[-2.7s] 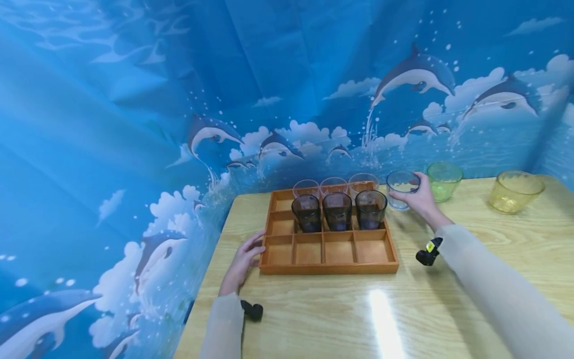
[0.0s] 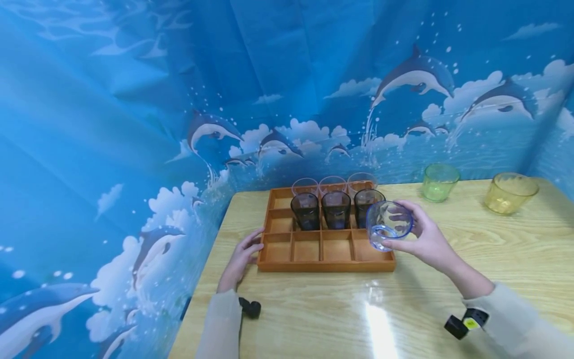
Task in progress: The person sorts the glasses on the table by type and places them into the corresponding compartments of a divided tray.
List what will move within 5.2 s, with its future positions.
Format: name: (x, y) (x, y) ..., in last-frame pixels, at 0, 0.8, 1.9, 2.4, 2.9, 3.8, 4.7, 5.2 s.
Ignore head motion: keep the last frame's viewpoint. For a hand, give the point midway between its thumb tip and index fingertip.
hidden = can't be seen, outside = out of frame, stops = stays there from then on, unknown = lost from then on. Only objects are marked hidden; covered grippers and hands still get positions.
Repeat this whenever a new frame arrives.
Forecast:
clear blue glass: (388, 225) (340, 234) (307, 235) (306, 240) (304, 243) stops
right hand: (390, 222) (341, 231) (308, 234) (308, 236) (310, 240) (341, 236) (378, 230) (400, 226)

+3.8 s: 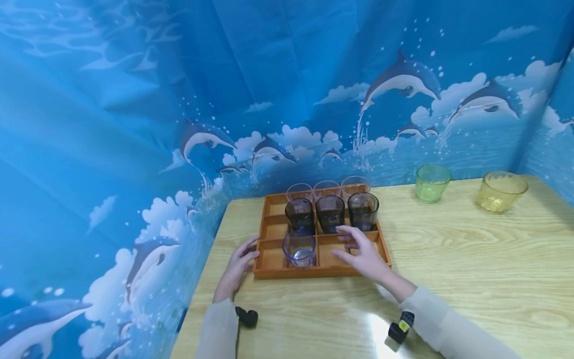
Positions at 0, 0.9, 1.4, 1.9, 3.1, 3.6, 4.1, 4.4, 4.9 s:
right hand: (335, 240) (371, 232) (393, 228) (412, 219) (437, 197) (438, 190) (438, 181) (438, 176) (437, 174)

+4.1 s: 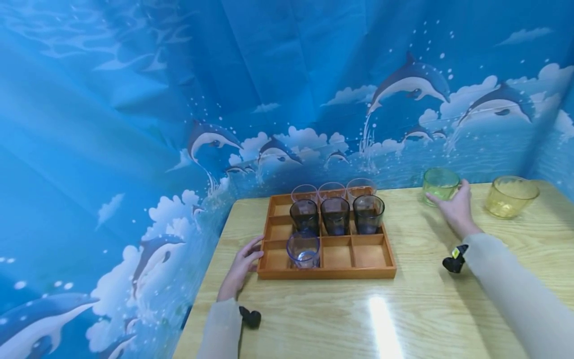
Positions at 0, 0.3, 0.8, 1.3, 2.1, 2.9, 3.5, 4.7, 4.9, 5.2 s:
clear green glass: (439, 186) (440, 187) (438, 186) (440, 189) (435, 202) (423, 215) (419, 223) (373, 235) (366, 237) (356, 238)
right hand: (446, 184) (445, 180) (444, 178) (446, 181) (441, 193) (429, 207) (425, 217) (377, 231) (369, 232) (358, 234)

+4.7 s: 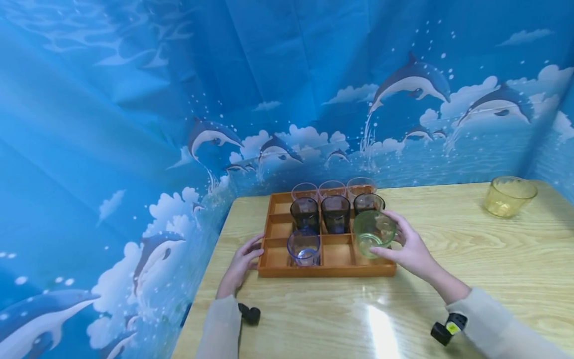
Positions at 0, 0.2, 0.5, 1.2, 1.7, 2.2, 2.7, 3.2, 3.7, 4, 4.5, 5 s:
clear green glass: (374, 233) (367, 235) (357, 237) (341, 241) (340, 243) (339, 246) stops
right hand: (378, 229) (370, 230) (359, 233) (343, 238) (342, 240) (342, 242) (342, 243) (352, 242) (364, 242) (375, 240) (397, 234) (423, 227)

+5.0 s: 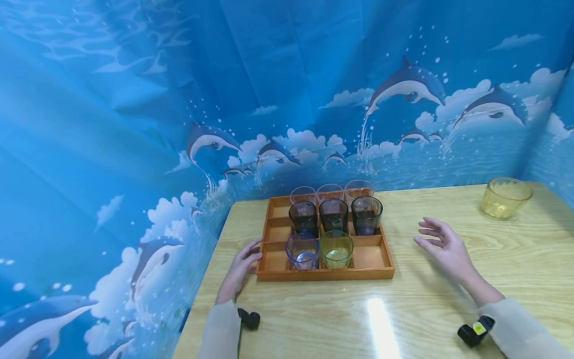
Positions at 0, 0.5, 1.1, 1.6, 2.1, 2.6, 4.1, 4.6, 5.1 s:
clear yellow glass: (505, 198) (505, 198) (505, 198) (505, 198) (505, 198) (505, 198) (506, 202) (502, 207) (492, 213)
right hand: (420, 229) (443, 225) (478, 219) (504, 216) (520, 208) (520, 198) (516, 194) (510, 199) (499, 204)

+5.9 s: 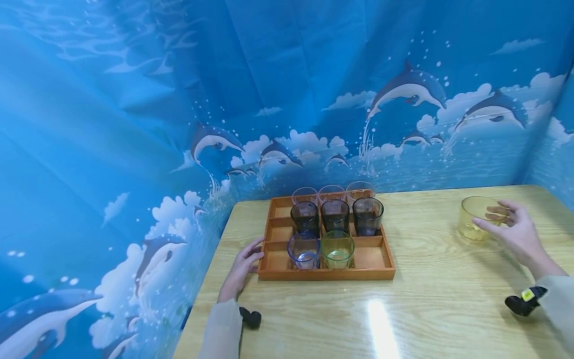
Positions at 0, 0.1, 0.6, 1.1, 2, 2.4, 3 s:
clear yellow glass: (480, 218) (478, 219) (461, 220) (443, 224) (409, 231) (396, 235) (378, 241)
right hand: (489, 210) (487, 210) (470, 212) (450, 217) (415, 226) (401, 230) (383, 234)

